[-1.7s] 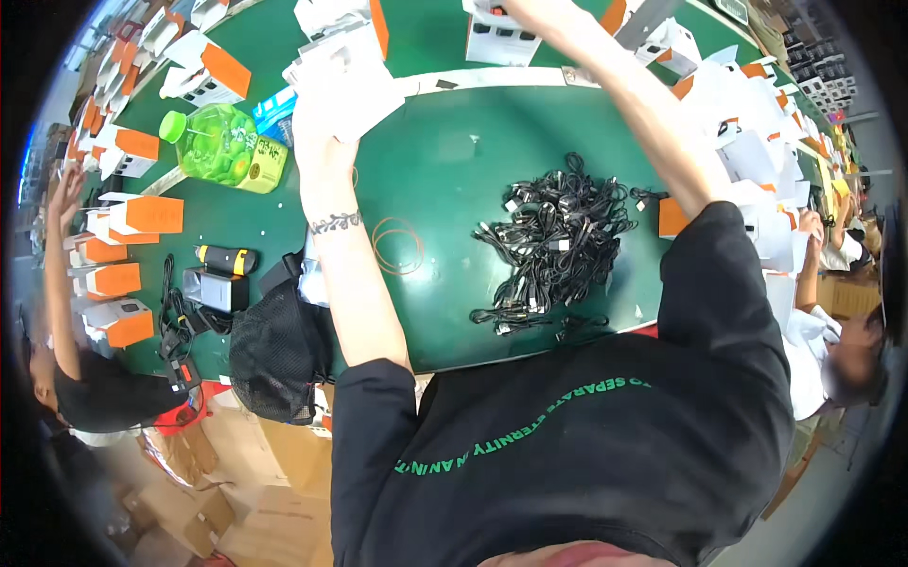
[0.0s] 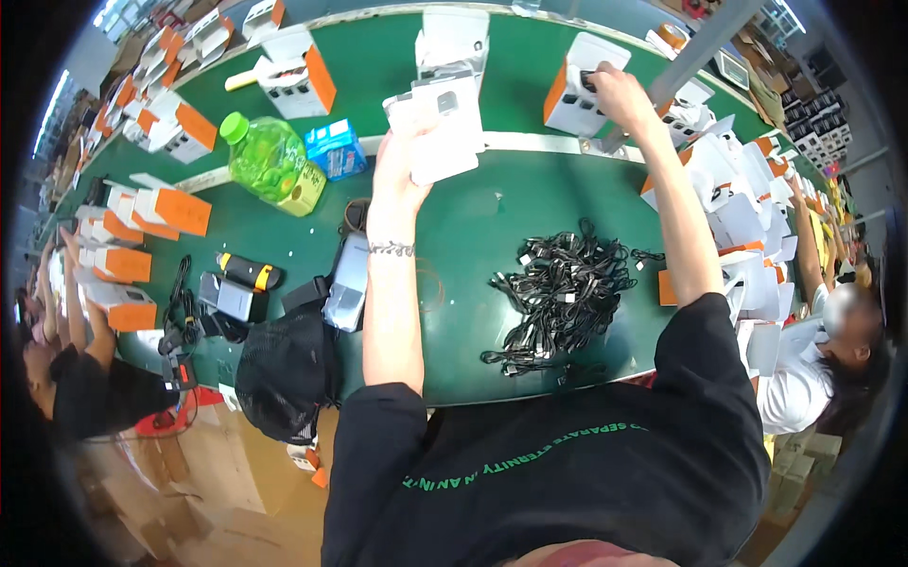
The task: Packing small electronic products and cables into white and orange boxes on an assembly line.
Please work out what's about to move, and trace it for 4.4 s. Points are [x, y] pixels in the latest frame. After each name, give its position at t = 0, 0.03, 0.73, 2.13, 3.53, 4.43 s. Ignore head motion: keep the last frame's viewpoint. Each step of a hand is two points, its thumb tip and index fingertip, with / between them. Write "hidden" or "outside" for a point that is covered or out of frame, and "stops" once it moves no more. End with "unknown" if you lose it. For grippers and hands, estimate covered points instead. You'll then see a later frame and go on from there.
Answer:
stack of white instruction leaflets: [437, 128] [441, 130] [433, 126] [442, 131] [396, 142] [397, 142]
white and orange product box: [582, 94] [582, 94] [600, 99] [614, 110] [635, 101] [643, 89]
coiled black USB cable: [589, 81] [593, 80] [594, 76] hidden [637, 79] [643, 55]
left hand: [424, 123]/[430, 110] [429, 122]/[435, 109] [427, 122]/[430, 109] [434, 126]/[433, 112] [393, 137]/[389, 122] [391, 135]/[385, 120]
right hand: [601, 87]/[594, 81] [603, 88]/[596, 81] [602, 81]/[598, 79] [620, 68]/[619, 66] [645, 66]/[635, 46] [648, 53]/[645, 51]

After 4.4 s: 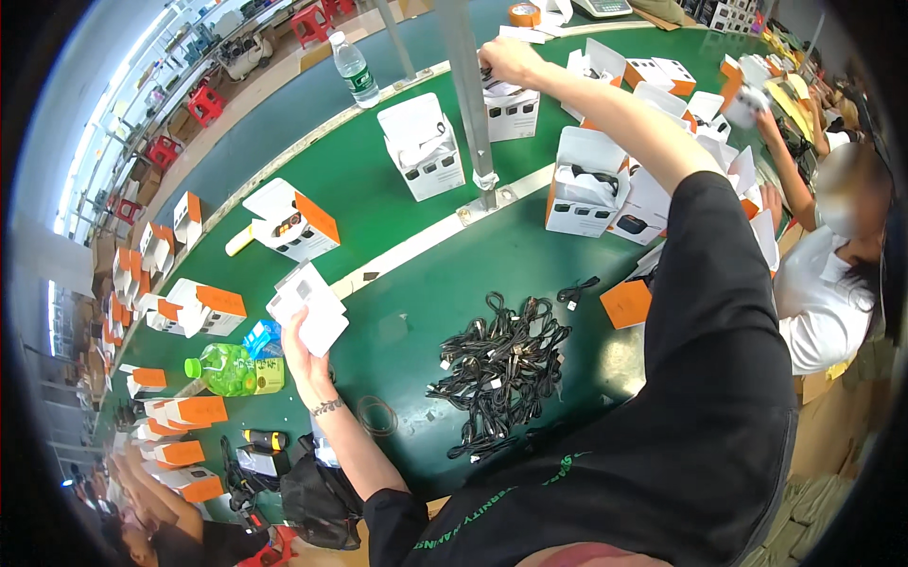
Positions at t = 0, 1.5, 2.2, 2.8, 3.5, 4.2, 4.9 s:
stack of white instruction leaflets: [311, 308] [406, 294] [393, 281] [383, 284] [389, 290] [407, 286] [340, 284]
white and orange product box: [509, 103] [530, 103] [566, 94] [566, 94] [566, 94] hidden hidden
white instruction leaflet: hidden hidden hidden hidden hidden [416, 272] [403, 127]
coiled black USB cable: [576, 292] [576, 292] [576, 292] [576, 289] [512, 85] hidden hidden
left hand: [301, 308]/[295, 292] [392, 279]/[404, 254] [379, 271]/[390, 243] [352, 274]/[372, 246] [355, 272]/[386, 247] [407, 286]/[400, 259] [322, 275]/[329, 250]
right hand: [489, 66]/[487, 64] [487, 62]/[481, 55] [609, 51]/[607, 49] [593, 267]/[590, 261] [520, 71]/[518, 69] [433, 223]/[427, 188] [416, 105]/[415, 104]

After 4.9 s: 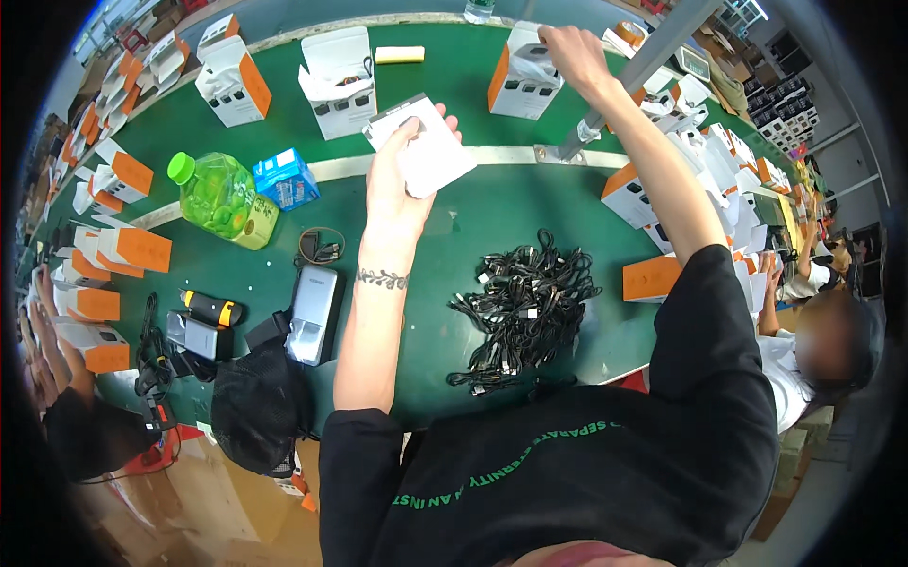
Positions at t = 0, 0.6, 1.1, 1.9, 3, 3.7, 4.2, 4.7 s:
stack of white instruction leaflets: [423, 145] [413, 144] [412, 142] [415, 127] [332, 136] [350, 130] [367, 126] [349, 140]
white instruction leaflet: hidden hidden hidden hidden hidden hidden [372, 119] [370, 65]
coiled black USB cable: hidden hidden hidden hidden hidden [481, 220] [493, 63] hidden
left hand: [417, 123]/[426, 107] [400, 120]/[405, 104] [402, 131]/[408, 110] [387, 122]/[411, 106] [310, 119]/[323, 104] [331, 116]/[346, 90] [361, 125]/[372, 94] [343, 118]/[347, 104]
right hand: [554, 42]/[552, 41] [537, 176]/[515, 165] [586, 161]/[570, 153] [560, 49]/[562, 48] [448, 67]/[454, 65] [510, 192]/[510, 185] [501, 62]/[504, 63] [390, 24]/[394, 22]

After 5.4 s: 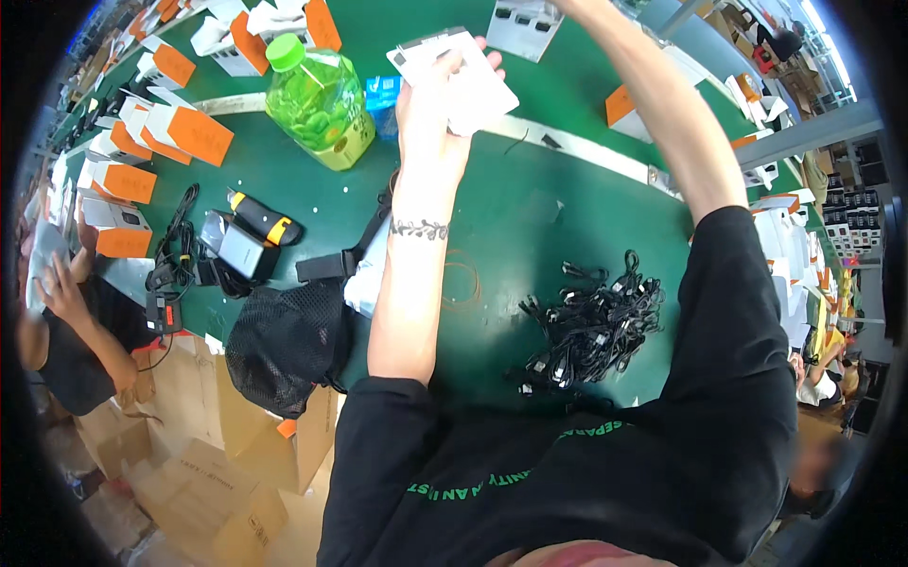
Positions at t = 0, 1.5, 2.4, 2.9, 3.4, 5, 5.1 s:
stack of white instruction leaflets: [460, 81] [523, 22] [566, 54] [579, 60] [564, 153] [518, 113] [517, 113]
white and orange product box: [525, 28] [525, 28] [561, 42] [564, 52] [539, 93] [540, 109] [540, 111]
left hand: [455, 57]/[460, 41] [539, 20]/[534, 10] [570, 67]/[579, 47] [579, 83]/[591, 53] [548, 165]/[578, 139] [532, 120]/[540, 90] [530, 117]/[539, 88]
right hand: outside [595, 0]/outside [582, 56]/[587, 25] [596, 60]/[597, 35] [587, 113]/[585, 90] [556, 103]/[544, 80] [555, 103]/[544, 80]

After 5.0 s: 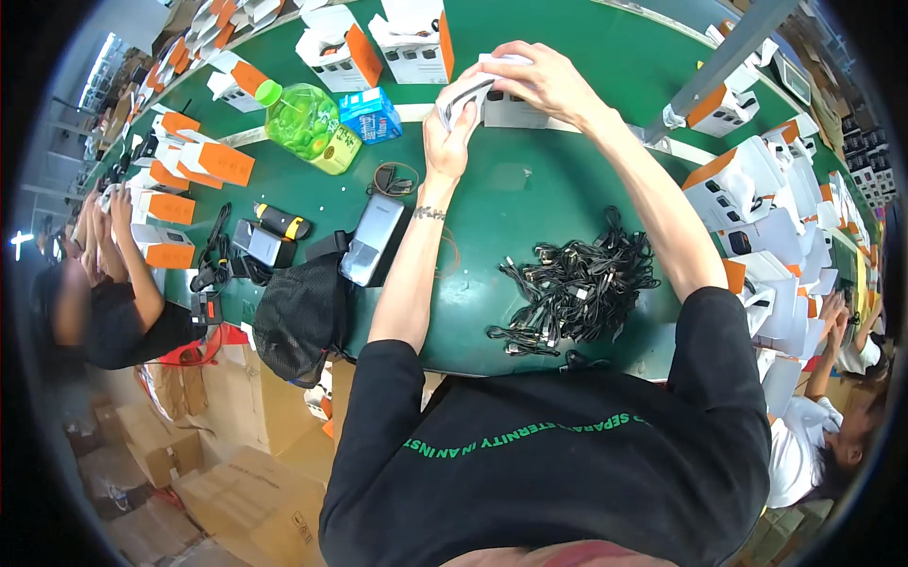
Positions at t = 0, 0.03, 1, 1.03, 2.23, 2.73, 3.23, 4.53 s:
stack of white instruction leaflets: [463, 99] [462, 100] [463, 103] [463, 103] [487, 100] [493, 107] [455, 96] [457, 98]
white and orange product box: [516, 96] [516, 98] [516, 101] [516, 101] [528, 95] [537, 96] [606, 71] [651, 68]
left hand: [475, 102]/[479, 76] [473, 100]/[478, 74] [466, 99]/[472, 79] [466, 99]/[472, 78] [494, 107]/[496, 84] [501, 112]/[503, 89] [449, 76]/[466, 62] [456, 79]/[468, 67]
right hand: [500, 84]/[486, 67] [499, 84]/[485, 66] [508, 85]/[489, 68] [509, 85]/[489, 68] [540, 82]/[526, 66] [544, 106]/[531, 84] [612, 49]/[600, 39] [551, 14]/[559, 16]

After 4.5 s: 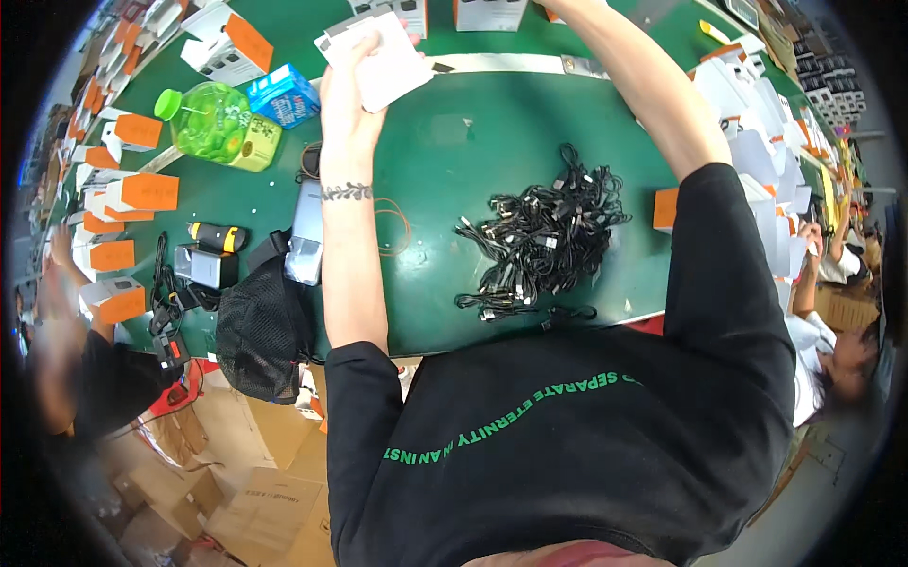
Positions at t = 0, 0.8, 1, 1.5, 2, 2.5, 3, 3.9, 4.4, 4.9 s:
stack of white instruction leaflets: [377, 58] [390, 60] [392, 58] [403, 62] [432, 68] [396, 63] [391, 64] [408, 60] [399, 65] [399, 62]
white instruction leaflet: hidden hidden hidden [411, 56] [464, 56] outside outside hidden hidden hidden
coiled black USB cable: hidden [528, 202] [548, 178] outside hidden hidden hidden hidden hidden hidden
coiled black USB cable: hidden hidden hidden hidden hidden [570, 161] [570, 161] [584, 156] outside hidden
left hand: [373, 37]/[386, 22] [375, 36]/[389, 24] [383, 53]/[393, 31] [396, 59]/[411, 34] [444, 56]/[436, 36] [397, 39]/[408, 31] [389, 41]/[403, 31] [400, 36]/[415, 24] [387, 43]/[402, 33] [386, 36]/[408, 25]
right hand: outside [543, 211]/[535, 189] [564, 182]/[555, 172] outside [477, 18]/[471, 3] outside outside [594, 162]/[588, 151] outside outside

